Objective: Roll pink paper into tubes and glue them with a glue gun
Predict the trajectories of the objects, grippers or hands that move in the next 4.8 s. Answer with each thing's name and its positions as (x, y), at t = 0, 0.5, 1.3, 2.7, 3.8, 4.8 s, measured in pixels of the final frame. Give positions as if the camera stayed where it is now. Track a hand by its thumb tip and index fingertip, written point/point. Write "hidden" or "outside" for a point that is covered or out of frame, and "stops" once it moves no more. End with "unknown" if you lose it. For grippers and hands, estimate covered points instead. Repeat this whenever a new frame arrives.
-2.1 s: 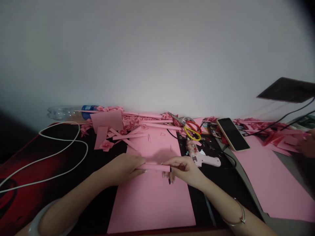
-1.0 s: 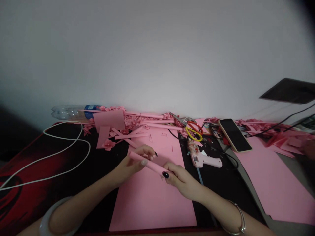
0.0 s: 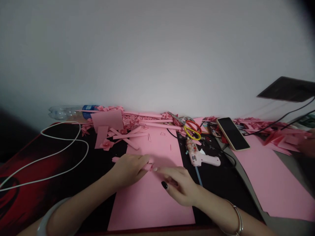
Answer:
pink paper tube: (133, 163) (131, 164) (131, 164) (153, 164) (156, 164) (157, 163)
left hand: (147, 164)/(145, 167) (147, 164)/(145, 166) (146, 164)/(144, 167) (146, 163)/(143, 163) (158, 164)/(159, 165) (151, 163)/(159, 163)
right hand: (166, 185)/(156, 172) (162, 186)/(152, 167) (164, 182)/(152, 168) (165, 167)/(168, 172) (163, 170)/(162, 166) (199, 157)/(195, 155)

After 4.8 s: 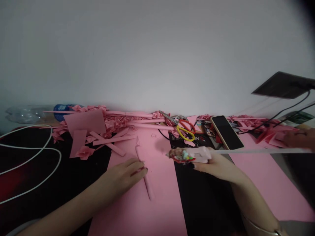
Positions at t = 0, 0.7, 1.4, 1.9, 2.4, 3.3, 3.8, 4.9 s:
decorated white hot glue gun: (192, 155) (161, 143) (160, 141) (159, 143) (163, 150) (170, 163) (174, 174) (176, 178)
left hand: (137, 174)/(148, 172) (139, 174)/(147, 170) (134, 174)/(146, 170) (132, 175)/(147, 171) (130, 174)/(146, 170) (128, 176)/(147, 173) stops
right hand: (193, 164)/(188, 161) (160, 150)/(166, 156) (158, 147)/(165, 155) (159, 149)/(166, 157) (162, 156)/(170, 163) (169, 170)/(177, 177) (175, 183)/(179, 187) (177, 187)/(183, 194)

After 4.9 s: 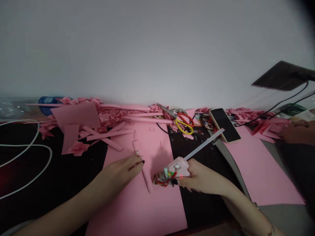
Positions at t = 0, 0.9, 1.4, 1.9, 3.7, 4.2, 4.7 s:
decorated white hot glue gun: (175, 171) (170, 161) (163, 147) (162, 143) (169, 136) stops
left hand: (126, 171)/(144, 167) (126, 170)/(145, 166) (130, 170)/(145, 166) (135, 170)/(146, 164) unknown
right hand: (177, 180)/(183, 186) (172, 170)/(180, 176) (163, 154)/(173, 162) (162, 150)/(171, 157) (167, 140)/(166, 148) stops

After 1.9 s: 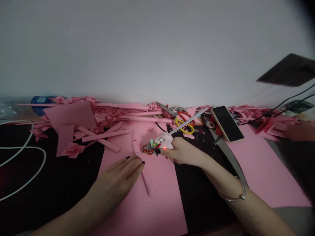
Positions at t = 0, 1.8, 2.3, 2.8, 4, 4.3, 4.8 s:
decorated white hot glue gun: (161, 144) (169, 136) (169, 137) (169, 137) (173, 140) (175, 152) (171, 158)
right hand: (161, 151)/(170, 159) (166, 140)/(165, 149) (167, 141)/(166, 149) (167, 141)/(167, 149) (172, 149)/(171, 154) (176, 163)/(182, 169) (174, 169)/(182, 175)

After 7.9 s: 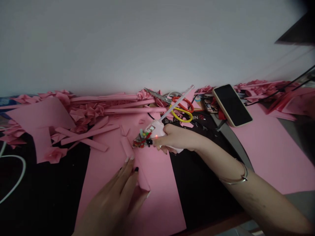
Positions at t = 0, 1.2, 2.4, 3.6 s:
decorated white hot glue gun: (153, 133) (155, 139) (187, 141) (187, 152)
left hand: (144, 191)/(139, 171) (144, 191)/(140, 171) (139, 190)/(139, 175) (117, 179)/(135, 173)
right hand: (154, 144)/(159, 149) (156, 148)/(168, 156) (192, 150)/(190, 150) (199, 153)/(185, 145)

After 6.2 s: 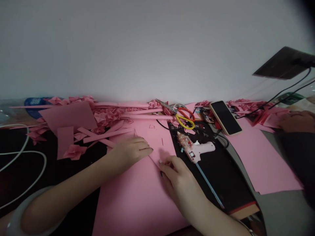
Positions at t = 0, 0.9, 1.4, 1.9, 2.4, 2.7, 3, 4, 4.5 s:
pink paper tube: (154, 159) (151, 153) (135, 147) (137, 146) (137, 146) (142, 143) (139, 145) (137, 154) (137, 154)
left hand: (147, 152)/(152, 154) (123, 144)/(122, 128) (121, 149)/(121, 141) (122, 147)/(120, 144) (118, 147)/(115, 140) (99, 131)/(104, 136) (120, 150)/(117, 140) (123, 157)/(119, 153) (123, 157)/(119, 153)
right hand: (165, 170)/(156, 165) (168, 160)/(159, 154) (156, 147)/(153, 145) (156, 152)/(155, 144) (156, 151)/(155, 145) (159, 147)/(159, 141) (156, 149)/(158, 142) (157, 161)/(151, 154) (159, 161)/(155, 153)

